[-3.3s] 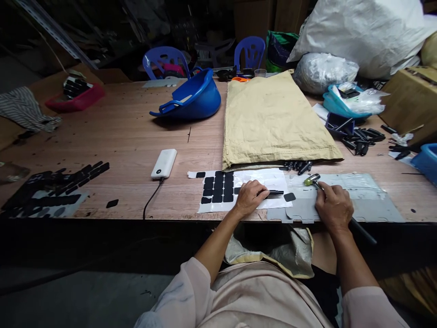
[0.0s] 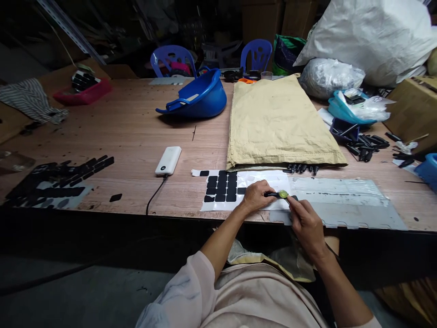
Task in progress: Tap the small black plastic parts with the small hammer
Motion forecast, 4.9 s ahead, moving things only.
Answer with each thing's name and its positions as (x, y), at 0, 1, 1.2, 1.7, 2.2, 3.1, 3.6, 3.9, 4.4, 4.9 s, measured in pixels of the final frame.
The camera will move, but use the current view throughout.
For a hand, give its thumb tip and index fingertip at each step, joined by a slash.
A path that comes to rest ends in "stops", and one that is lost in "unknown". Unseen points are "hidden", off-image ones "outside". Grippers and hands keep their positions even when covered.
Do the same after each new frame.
small hammer with yellow tip: (289, 201) (328, 191) (327, 192) (327, 191) (325, 191) (325, 192) (328, 191) (291, 197) (285, 200) (299, 194)
small black plastic part: (272, 194) (282, 202) (281, 245) hidden hidden hidden hidden hidden hidden hidden
small black plastic part: hidden hidden hidden hidden hidden (276, 184) (274, 193) (271, 194) (270, 193) (276, 193)
left hand: (275, 196)/(276, 193) (278, 205)/(279, 204) (279, 246)/(280, 244) (290, 258)/(291, 251) (279, 159)/(279, 151) (270, 188)/(273, 184) (272, 197)/(273, 192) stops
right hand: (294, 206)/(286, 195) (328, 193)/(328, 187) (328, 193)/(327, 187) (328, 194)/(327, 187) (327, 194)/(326, 188) (328, 194)/(326, 188) (328, 193)/(325, 185) (294, 201)/(287, 191) (288, 204)/(280, 193) (301, 200)/(295, 189)

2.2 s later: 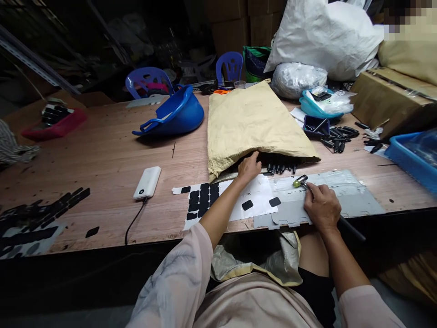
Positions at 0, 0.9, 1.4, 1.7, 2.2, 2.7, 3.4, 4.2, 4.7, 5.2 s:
small hammer with yellow tip: (306, 188) (306, 189) (307, 187) (271, 201) (266, 204) (278, 196) (305, 188) stops
small black plastic part: hidden (259, 189) (258, 198) (256, 199) (254, 198) (260, 198) (261, 196) (279, 233) hidden hidden
small black plastic part: hidden hidden hidden hidden hidden hidden hidden (276, 170) (285, 170) (281, 178)
left hand: (258, 163)/(259, 155) (253, 194)/(256, 189) (257, 202)/(257, 197) (259, 202)/(260, 196) (259, 201)/(260, 197) (258, 202)/(259, 197) (255, 196)/(256, 199) (276, 230)/(276, 229) (288, 173)/(285, 170) (278, 184)/(278, 182)
right hand: (308, 190)/(307, 184) (309, 190)/(306, 184) (308, 190)/(305, 182) (273, 203)/(267, 194) (270, 207)/(261, 198) (280, 202)/(273, 191) (307, 190)/(305, 184) (307, 191)/(305, 185) stops

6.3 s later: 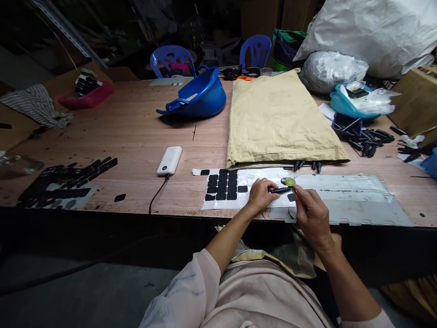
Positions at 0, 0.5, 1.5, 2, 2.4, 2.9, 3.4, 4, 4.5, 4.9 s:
small hammer with yellow tip: (295, 190) (290, 194) (311, 192) (315, 190) (316, 190) (291, 193) (288, 195) (322, 184) (325, 186) (325, 187)
small black plastic part: (279, 190) (276, 191) (283, 188) (282, 188) (282, 188) (276, 189) (275, 189) (281, 191) (290, 218) hidden
left hand: (277, 195)/(278, 190) (276, 194)/(277, 191) (275, 189)/(278, 191) (274, 184)/(272, 194) (275, 189)/(276, 190) (275, 192)/(277, 189) (274, 192)/(277, 190) (278, 195)/(277, 191) (284, 220)/(284, 218) (262, 239)/(261, 240)
right hand: (295, 197)/(288, 185) (293, 199)/(286, 188) (310, 196)/(307, 187) (315, 193)/(313, 186) (316, 194)/(314, 186) (291, 197)/(286, 189) (291, 197)/(284, 189) (323, 187)/(320, 180) (327, 188)/(325, 183) (326, 188)/(326, 183)

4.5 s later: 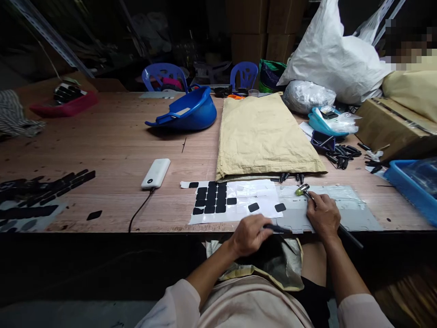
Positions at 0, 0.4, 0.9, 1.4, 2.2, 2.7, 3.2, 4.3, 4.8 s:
small hammer with yellow tip: (309, 196) (309, 197) (308, 196) (308, 197) (278, 206) (274, 205) (294, 198) (302, 197) (300, 198)
small black plastic part: hidden (283, 178) (286, 175) (264, 194) (261, 203) (260, 202) (261, 203) hidden hidden
left hand: (272, 231)/(272, 229) (252, 253)/(250, 255) (282, 175)/(280, 179) (262, 197)/(263, 195) (262, 206)/(261, 202) (262, 206)/(261, 202) (261, 206)/(261, 202) (250, 253)/(248, 251) (286, 181)/(282, 181)
right hand: (311, 198)/(308, 193) (310, 198)/(309, 193) (310, 199)/(309, 194) (309, 200)/(309, 194) (282, 210)/(277, 201) (278, 212)/(270, 200) (295, 204)/(291, 193) (305, 200)/(304, 196) (305, 200)/(303, 196)

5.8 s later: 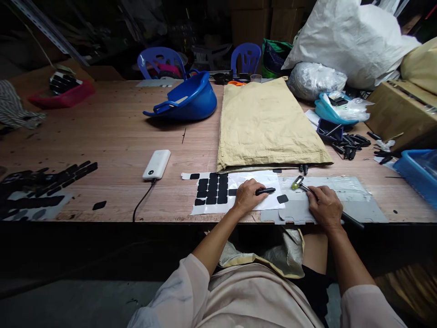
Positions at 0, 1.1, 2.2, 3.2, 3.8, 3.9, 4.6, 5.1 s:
small hammer with yellow tip: (305, 189) (281, 201) (306, 188) stops
small black plastic part: (266, 190) (264, 194) (273, 244) hidden hidden hidden hidden hidden
small black plastic part: (301, 169) (301, 169) (301, 169) (305, 167) (292, 168) (291, 167) (271, 190) (266, 194)
small black plastic part: (306, 169) (306, 169) (306, 169) hidden (296, 171) (296, 171) hidden hidden
left hand: (265, 194)/(265, 189) (266, 197)/(267, 193) (269, 248)/(270, 240) (309, 169)/(301, 169) (288, 174)/(286, 172) (288, 173)/(286, 168) (266, 193)/(267, 189) (266, 198)/(265, 193)
right hand: (310, 191)/(308, 188) (288, 207)/(278, 195) (309, 190)/(307, 185) (307, 194)/(302, 189) stops

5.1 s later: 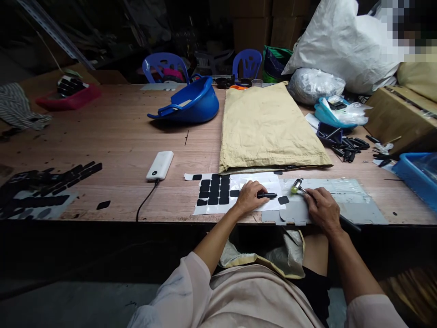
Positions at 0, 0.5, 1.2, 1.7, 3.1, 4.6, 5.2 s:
small hammer with yellow tip: (304, 191) (283, 200) (293, 194) (309, 189) (308, 189) (281, 201) (285, 202)
left hand: (267, 199)/(266, 194) (268, 199)/(268, 195) (268, 199)/(267, 196) (268, 198)/(268, 195) (291, 166)/(290, 168) (269, 202)/(268, 197) (268, 201)/(268, 197)
right hand: (306, 193)/(303, 190) (286, 206)/(279, 194) (295, 201)/(289, 190) (311, 191)/(310, 186) (311, 192)/(309, 188) (284, 207)/(276, 195) (289, 206)/(281, 196)

